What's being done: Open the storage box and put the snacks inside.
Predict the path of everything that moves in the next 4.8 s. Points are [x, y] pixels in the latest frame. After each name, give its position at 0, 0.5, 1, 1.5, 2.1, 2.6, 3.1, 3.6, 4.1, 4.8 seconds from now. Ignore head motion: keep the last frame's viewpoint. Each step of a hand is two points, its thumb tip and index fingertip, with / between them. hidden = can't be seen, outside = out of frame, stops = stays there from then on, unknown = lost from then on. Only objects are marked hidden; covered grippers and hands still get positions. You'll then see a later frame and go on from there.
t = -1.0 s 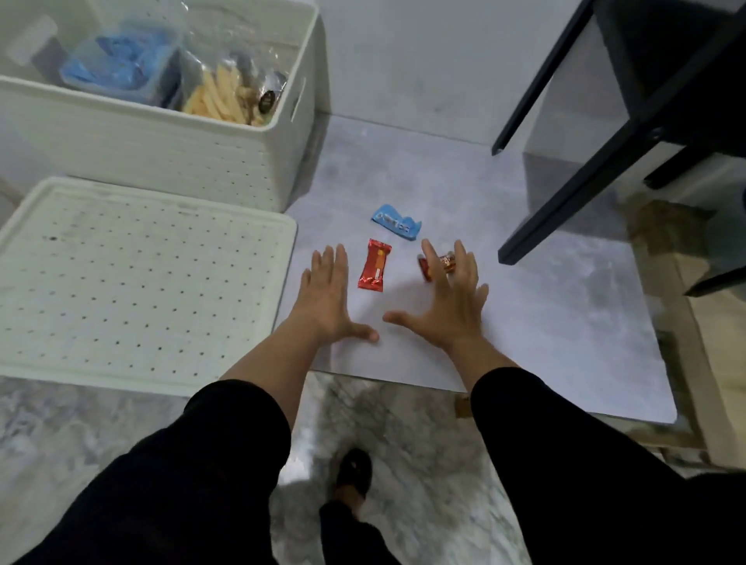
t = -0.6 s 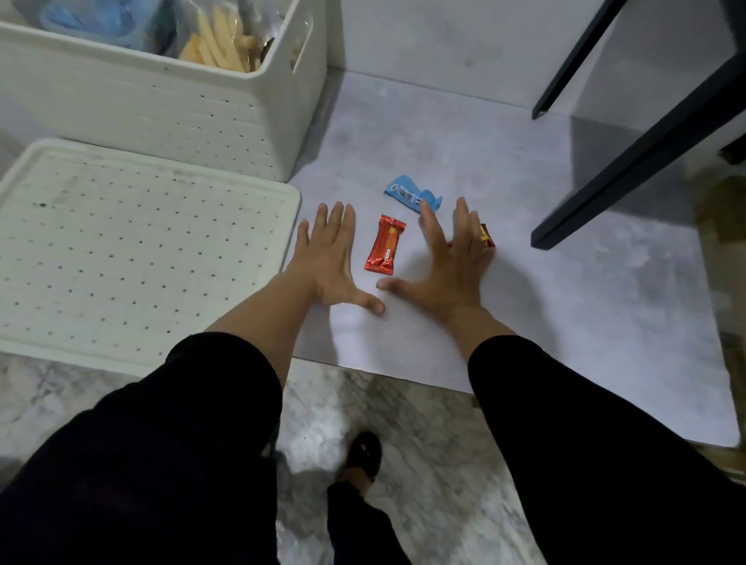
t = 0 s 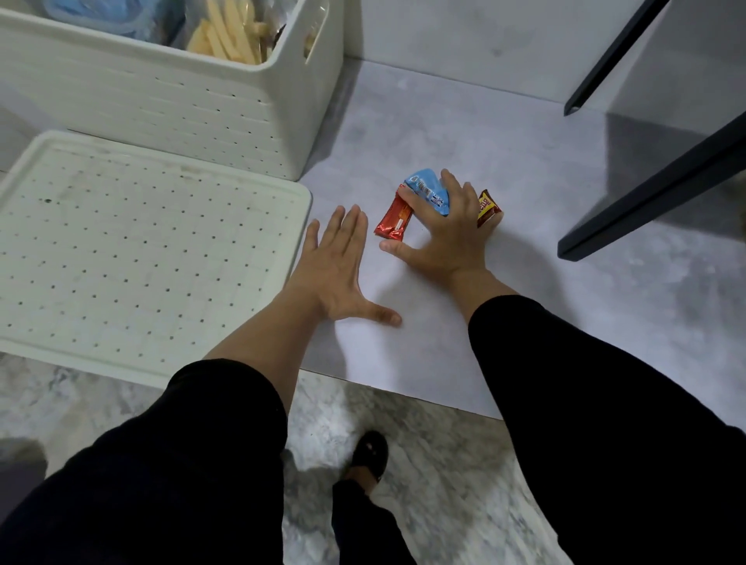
small wrapped snack packets (red, blue, brown): [427, 204] [426, 207] [423, 172] outside [198, 44] [114, 11] hidden hidden hidden hidden
white perforated box lid: [140, 256] [140, 256] [140, 256] [140, 256] [140, 256] [140, 256] [140, 256] [140, 256] [104, 268] outside
left hand: [402, 317]/[361, 210] [402, 318]/[362, 211] [391, 257]/[363, 171] [128, 37]/outside [70, 16]/outside [42, 48]/outside [72, 347]/[46, 260] [34, 346]/outside outside outside
right hand: [380, 242]/[405, 189] [414, 217]/[423, 220] [418, 170]/[428, 168] outside [183, 35]/[196, 28] outside [109, 350]/[160, 280] [136, 383]/[194, 317] [101, 405]/[179, 335] outside

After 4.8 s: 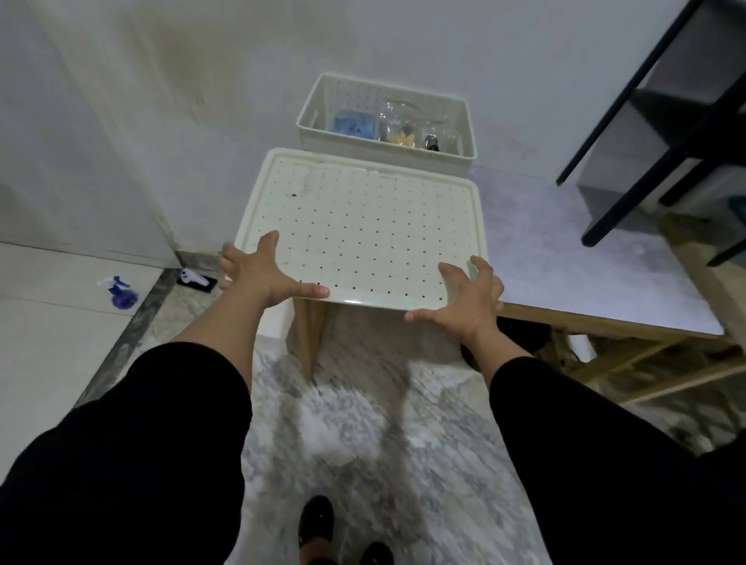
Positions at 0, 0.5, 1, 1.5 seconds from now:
white perforated box lid: [366, 227] [381, 143] [388, 125] [390, 115]
left hand: [329, 289]/[273, 231] [345, 190]/[294, 142] [358, 148]/[323, 117] [363, 137]/[315, 105]
right hand: [404, 311]/[440, 263] [416, 211]/[452, 170] [416, 172]/[445, 147] [417, 159]/[441, 132]

